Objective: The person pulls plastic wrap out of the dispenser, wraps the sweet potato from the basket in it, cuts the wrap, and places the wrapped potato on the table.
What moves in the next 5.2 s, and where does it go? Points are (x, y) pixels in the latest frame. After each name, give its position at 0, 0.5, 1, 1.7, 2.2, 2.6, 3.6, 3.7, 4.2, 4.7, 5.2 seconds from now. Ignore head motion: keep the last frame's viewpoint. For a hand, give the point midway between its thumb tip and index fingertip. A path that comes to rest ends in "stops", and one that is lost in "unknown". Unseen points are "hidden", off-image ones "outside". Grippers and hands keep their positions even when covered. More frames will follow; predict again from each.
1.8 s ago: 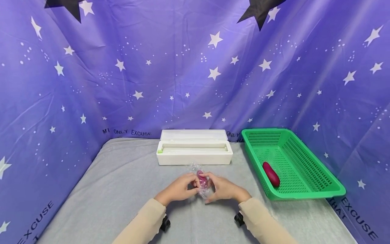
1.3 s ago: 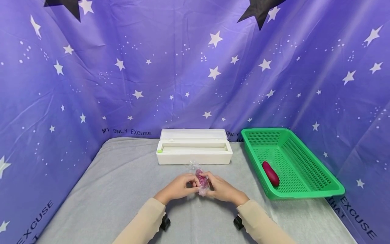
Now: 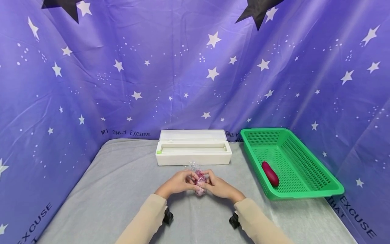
left hand: (201, 187) (200, 186) (201, 187) (197, 181) (196, 176) (201, 174) (201, 173) (201, 174) (204, 180) (203, 182) (203, 184)
right hand: (203, 181) (203, 177) (203, 174) (204, 174) (202, 175) (202, 174) (201, 174) (201, 174) (203, 171) (203, 176) (202, 178)

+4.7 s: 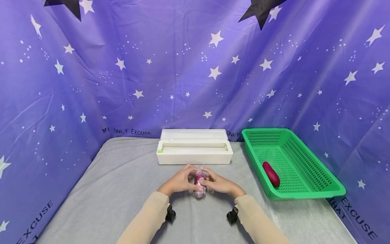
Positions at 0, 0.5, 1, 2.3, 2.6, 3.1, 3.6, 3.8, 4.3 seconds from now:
right hand: (203, 176) (203, 177) (204, 180) (206, 186) (207, 185) (210, 179) (210, 184) stops

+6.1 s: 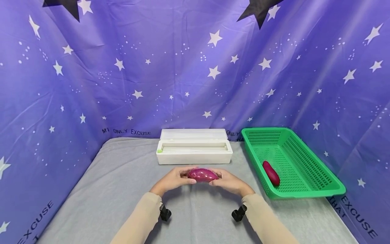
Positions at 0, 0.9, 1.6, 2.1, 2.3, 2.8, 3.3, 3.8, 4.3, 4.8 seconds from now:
purple sweet potato in plastic wrap: (203, 176) (193, 176) (182, 172) (169, 169) (162, 168) (147, 165) (140, 165) (137, 165) stops
left hand: (200, 175) (190, 175) (177, 172) (161, 169) (155, 168) (139, 164) (132, 163) (129, 164) stops
right hand: (209, 179) (201, 178) (197, 174) (182, 172) (176, 170) (162, 169) (155, 169) (152, 172) stops

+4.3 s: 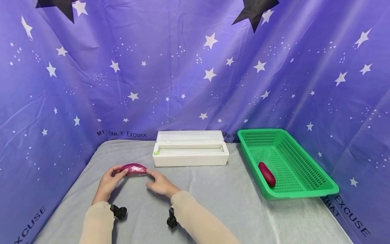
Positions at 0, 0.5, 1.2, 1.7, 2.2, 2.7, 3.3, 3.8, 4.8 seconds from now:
left hand: (126, 169) (125, 169) (132, 161) (154, 158) (166, 154) (168, 152) (166, 154) (166, 153) (166, 147)
right hand: (148, 178) (148, 177) (165, 174) (181, 167) (207, 157) (222, 150) (222, 151) (223, 152) (225, 147)

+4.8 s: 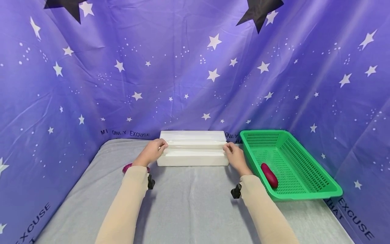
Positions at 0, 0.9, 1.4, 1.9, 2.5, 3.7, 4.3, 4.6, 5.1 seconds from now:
clear plastic wrap sheet: (195, 148) (195, 145) (195, 143) (195, 141) (195, 139) (196, 135) (195, 132) stops
left hand: (169, 147) (168, 143) (167, 140) (166, 136) (165, 133) (163, 122) (161, 118) (160, 117) (159, 114)
right hand: (227, 148) (229, 144) (230, 140) (231, 137) (233, 133) (236, 123) (239, 119) (240, 118) (241, 116)

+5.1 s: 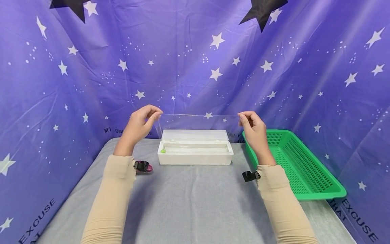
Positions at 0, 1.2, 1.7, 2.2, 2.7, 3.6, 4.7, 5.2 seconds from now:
clear plastic wrap sheet: (198, 130) (199, 133) (201, 136) (200, 138) (201, 145) (200, 153) (199, 169) (199, 174)
left hand: (162, 113) (161, 118) (165, 122) (167, 126) (172, 136) (174, 146) (174, 172) (176, 186)
right hand: (243, 115) (247, 121) (247, 126) (244, 131) (242, 137) (240, 144) (234, 170) (234, 184)

